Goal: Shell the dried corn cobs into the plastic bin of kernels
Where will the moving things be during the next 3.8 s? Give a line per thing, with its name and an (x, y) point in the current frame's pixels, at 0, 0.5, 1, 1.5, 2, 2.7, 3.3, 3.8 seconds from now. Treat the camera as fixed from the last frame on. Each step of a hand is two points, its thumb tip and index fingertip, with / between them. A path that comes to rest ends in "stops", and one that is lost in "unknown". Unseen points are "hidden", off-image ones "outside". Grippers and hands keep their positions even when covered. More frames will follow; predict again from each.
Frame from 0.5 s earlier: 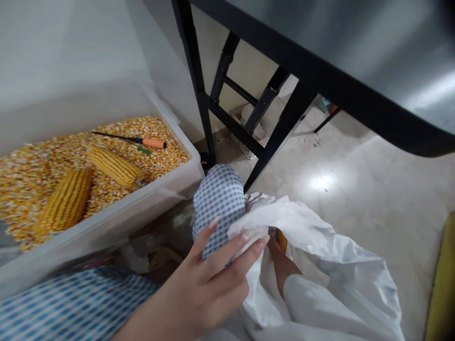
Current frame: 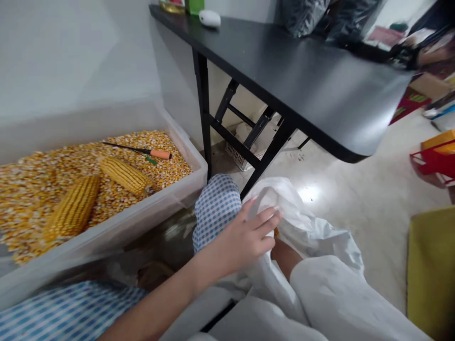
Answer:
stubby yellow corn cob: hidden (269, 245) (296, 220) (284, 230) (284, 209) (314, 229) (305, 217) (286, 212)
white plastic sack: (299, 242) (268, 244) (268, 260) (254, 258) stops
left hand: (264, 242)/(262, 244) (236, 208)/(241, 211) (216, 228)/(235, 216) (297, 227)/(297, 211) (275, 187)/(279, 197) unknown

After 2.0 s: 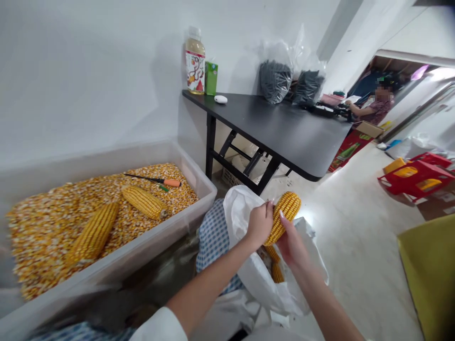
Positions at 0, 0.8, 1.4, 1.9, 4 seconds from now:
stubby yellow corn cob: (282, 218) (305, 232) (296, 220) (283, 216) (54, 204)
right hand: (281, 217)/(274, 210) (313, 215)/(290, 218) (307, 205)/(278, 202) (292, 201)/(277, 201) (37, 183)/(42, 190)

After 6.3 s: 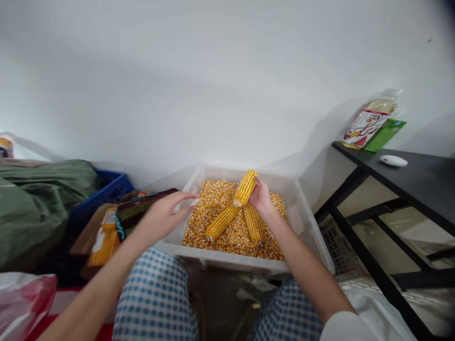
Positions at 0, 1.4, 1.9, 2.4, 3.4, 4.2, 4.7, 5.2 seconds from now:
stubby yellow corn cob: (245, 189) (221, 182) (229, 184) (225, 186) (225, 187) (227, 188) (226, 187) (222, 187)
orange-handled screwdriver: hidden (262, 201) (265, 205) (270, 203) (247, 207) (247, 207) (246, 206) (279, 203)
left hand: (192, 207)/(195, 198) (223, 167)/(221, 167) (232, 173)/(231, 170) (221, 169)/(224, 172) (221, 169)/(224, 171) (223, 170)/(224, 171) (222, 171)/(223, 173) (217, 170)/(218, 172)
right hand: (255, 176)/(246, 179) (267, 212)/(269, 213) (269, 214)/(269, 210) (263, 200)/(262, 198) (251, 211)/(251, 216) (249, 210)/(251, 217) (252, 211)/(252, 213) (272, 201)/(274, 204)

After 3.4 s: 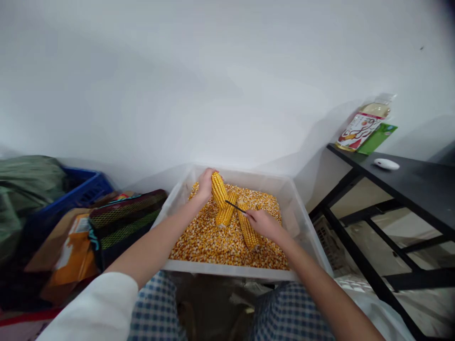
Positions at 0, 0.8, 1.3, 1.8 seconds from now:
orange-handled screwdriver: (242, 211) (243, 211) (242, 210) (275, 206)
right hand: (247, 216)/(247, 220) (245, 215)/(247, 222) (248, 215)/(248, 218) (269, 204)/(270, 207)

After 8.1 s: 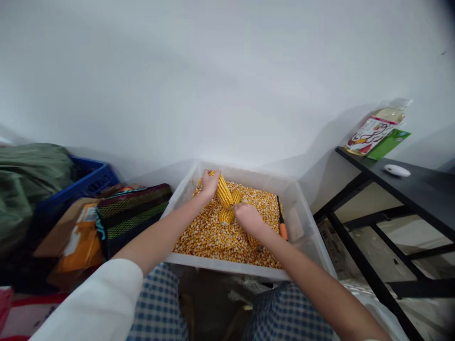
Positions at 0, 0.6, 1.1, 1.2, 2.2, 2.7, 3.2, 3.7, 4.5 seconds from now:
stubby yellow corn cob: hidden (235, 190) (225, 190) (224, 190) (236, 195) (225, 191) stops

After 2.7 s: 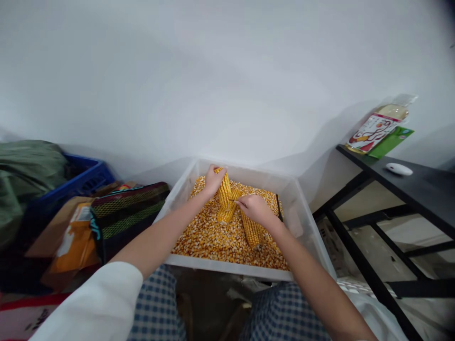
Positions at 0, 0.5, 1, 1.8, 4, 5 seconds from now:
stubby yellow corn cob: (224, 189) (225, 190) (227, 189) (226, 189) (232, 189) (247, 190)
left hand: (225, 168)/(221, 169) (224, 168)/(220, 169) (231, 170)/(225, 169) (228, 168)/(224, 168) (240, 172)/(234, 169) (256, 185)/(251, 179)

